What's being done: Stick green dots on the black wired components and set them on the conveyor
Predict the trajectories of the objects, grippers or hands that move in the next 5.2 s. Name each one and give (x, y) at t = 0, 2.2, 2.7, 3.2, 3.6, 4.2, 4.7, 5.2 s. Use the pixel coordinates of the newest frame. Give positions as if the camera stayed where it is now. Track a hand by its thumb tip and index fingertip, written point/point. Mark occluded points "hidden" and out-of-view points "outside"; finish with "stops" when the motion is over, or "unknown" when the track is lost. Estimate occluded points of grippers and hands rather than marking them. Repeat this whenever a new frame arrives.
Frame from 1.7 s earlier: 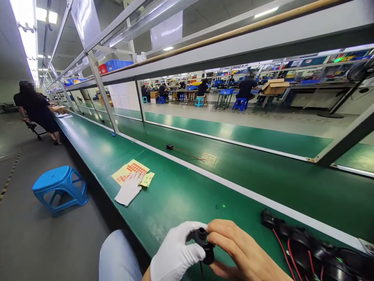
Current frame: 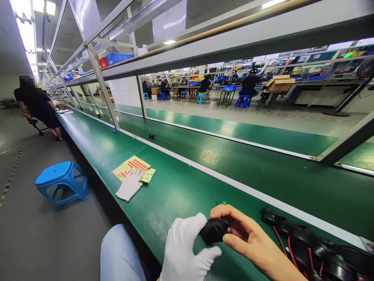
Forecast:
black wired component: (214, 231) (163, 130) stops
black wired component: (268, 215) (268, 215) (267, 208) (226, 232) (230, 243) (238, 237) (240, 238) (250, 238)
right hand: (220, 231)/(212, 222) (237, 172)/(239, 168) (265, 212)/(266, 207) (241, 242)/(231, 226) (246, 256)/(226, 243) (235, 237)/(233, 237) (252, 265)/(238, 225) (248, 257)/(240, 230)

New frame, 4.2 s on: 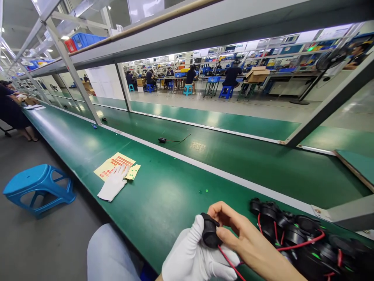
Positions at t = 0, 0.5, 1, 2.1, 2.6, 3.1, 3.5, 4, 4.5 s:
black wired component: (210, 231) (212, 231) (219, 233) (213, 218) (219, 143) (145, 126) stops
black wired component: hidden hidden hidden hidden hidden (280, 196) hidden (200, 231) (207, 232)
left hand: (196, 217)/(229, 237) (225, 246)/(217, 227) (226, 251)/(209, 216) (193, 216)/(217, 222) (186, 212)/(195, 215) (190, 215)/(199, 219) (197, 208)/(204, 208) (208, 241)/(208, 225) (207, 230)/(222, 251)
right hand: (211, 228)/(211, 226) (225, 252)/(213, 215) (222, 244)/(215, 221) (209, 217)/(212, 223) (210, 140)/(216, 144) (254, 200)/(262, 194) (249, 195)/(244, 183) (216, 233)/(210, 227) (216, 243)/(212, 228)

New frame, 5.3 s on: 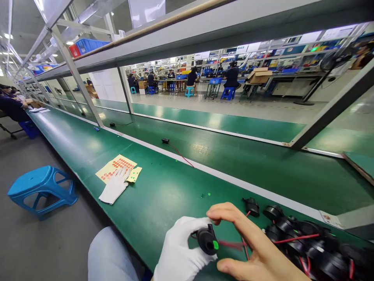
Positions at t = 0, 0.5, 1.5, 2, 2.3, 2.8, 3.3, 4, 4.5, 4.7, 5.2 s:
black wired component: (207, 240) (214, 231) (212, 223) (234, 150) (144, 127) stops
black wired component: (251, 207) (251, 207) (251, 207) (251, 207) (251, 207) (220, 212) (187, 234) (195, 234) (198, 233) (199, 233) (197, 240)
left hand: (219, 254)/(211, 228) (214, 247)/(200, 215) unknown
right hand: (216, 258)/(210, 222) (220, 240)/(208, 214) (218, 220)/(219, 222) (227, 156)/(230, 154) (234, 173)/(234, 168) (231, 220)/(218, 201) (213, 244)/(203, 231) (212, 248)/(202, 234) (203, 240)/(203, 231) (207, 234)/(203, 232) (210, 261)/(205, 223)

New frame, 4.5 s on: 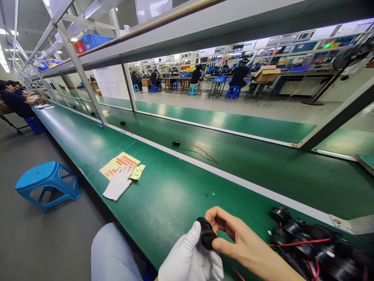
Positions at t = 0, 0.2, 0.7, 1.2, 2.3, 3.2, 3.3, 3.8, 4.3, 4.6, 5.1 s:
black wired component: (206, 233) (208, 234) (206, 241) (218, 236) (214, 232) (237, 156) (239, 151) stops
black wired component: hidden hidden hidden hidden hidden (281, 263) (281, 263) (273, 250) (204, 235) (208, 236) (212, 236)
left hand: (194, 221)/(217, 243) (193, 217)/(216, 254) (216, 249)/(208, 230) (218, 251)/(197, 217) (194, 221)/(218, 260) (173, 207)/(186, 212) (175, 206)/(188, 213) (193, 221)/(208, 232) (209, 234)/(218, 236) (210, 236)/(214, 238) (204, 228)/(223, 252)
right hand: (208, 240)/(209, 231) (214, 234)/(208, 232) (217, 262)/(212, 223) (223, 247)/(210, 220) (215, 226)/(208, 231) unknown

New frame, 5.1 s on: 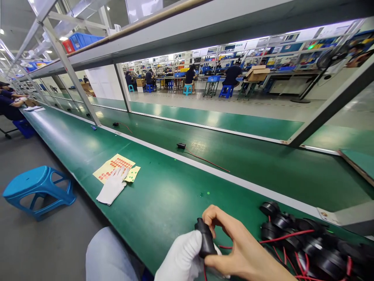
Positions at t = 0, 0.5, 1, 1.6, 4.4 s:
black wired component: (205, 238) (202, 233) (202, 242) (206, 236) (180, 123)
left hand: (197, 229)/(217, 252) (193, 221)/(218, 243) (208, 247)/(207, 226) (210, 254)/(198, 222) outside/(348, 265)
right hand: (209, 252)/(211, 235) (205, 240)/(205, 229) (211, 265)/(204, 226) (223, 240)/(206, 223) outside

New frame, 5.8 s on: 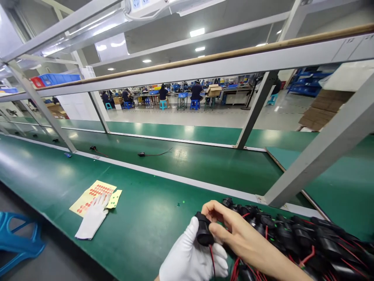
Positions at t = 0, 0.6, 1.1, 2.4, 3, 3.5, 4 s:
black wired component: (203, 229) (227, 257) (239, 265) (211, 151) (201, 170) stops
black wired component: hidden hidden hidden hidden hidden (233, 210) (235, 261)
left hand: (194, 217)/(217, 243) (214, 241)/(239, 263) (240, 268)/(232, 245) (171, 220)/(180, 215) (182, 222)/(188, 226) (212, 229)/(223, 228) (247, 272)/(239, 258)
right hand: (205, 223)/(205, 223) (228, 257)/(215, 233) (236, 271)/(222, 240) (213, 153)/(207, 148) (223, 189)/(229, 187) (239, 218)/(232, 205) (249, 271)/(248, 253)

